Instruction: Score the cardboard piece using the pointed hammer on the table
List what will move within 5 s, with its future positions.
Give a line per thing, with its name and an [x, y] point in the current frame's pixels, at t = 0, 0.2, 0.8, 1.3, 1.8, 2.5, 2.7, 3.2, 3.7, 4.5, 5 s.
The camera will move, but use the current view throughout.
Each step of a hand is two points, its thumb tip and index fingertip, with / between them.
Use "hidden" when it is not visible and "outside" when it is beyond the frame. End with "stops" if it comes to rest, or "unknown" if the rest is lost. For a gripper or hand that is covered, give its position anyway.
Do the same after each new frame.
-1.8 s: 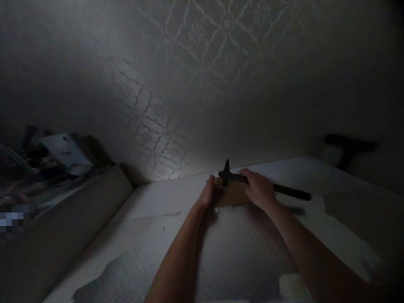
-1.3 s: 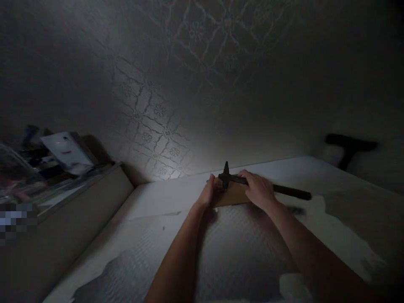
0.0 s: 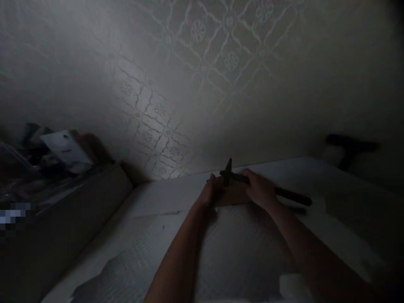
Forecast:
dark pointed hammer: [266, 187] [266, 186] [266, 187] [266, 187] [266, 187] [266, 188] [266, 188] [265, 189] [266, 188] [264, 189] [291, 182]
right hand: [246, 183]/[240, 177] [247, 184]/[240, 177] [246, 183]/[241, 177] [247, 184]/[240, 177] [246, 185]/[239, 177] [247, 184]/[240, 177] [247, 184]/[240, 177] [245, 185]/[239, 178] [246, 184]/[240, 176] [244, 185]/[239, 178] [275, 176]/[274, 175]

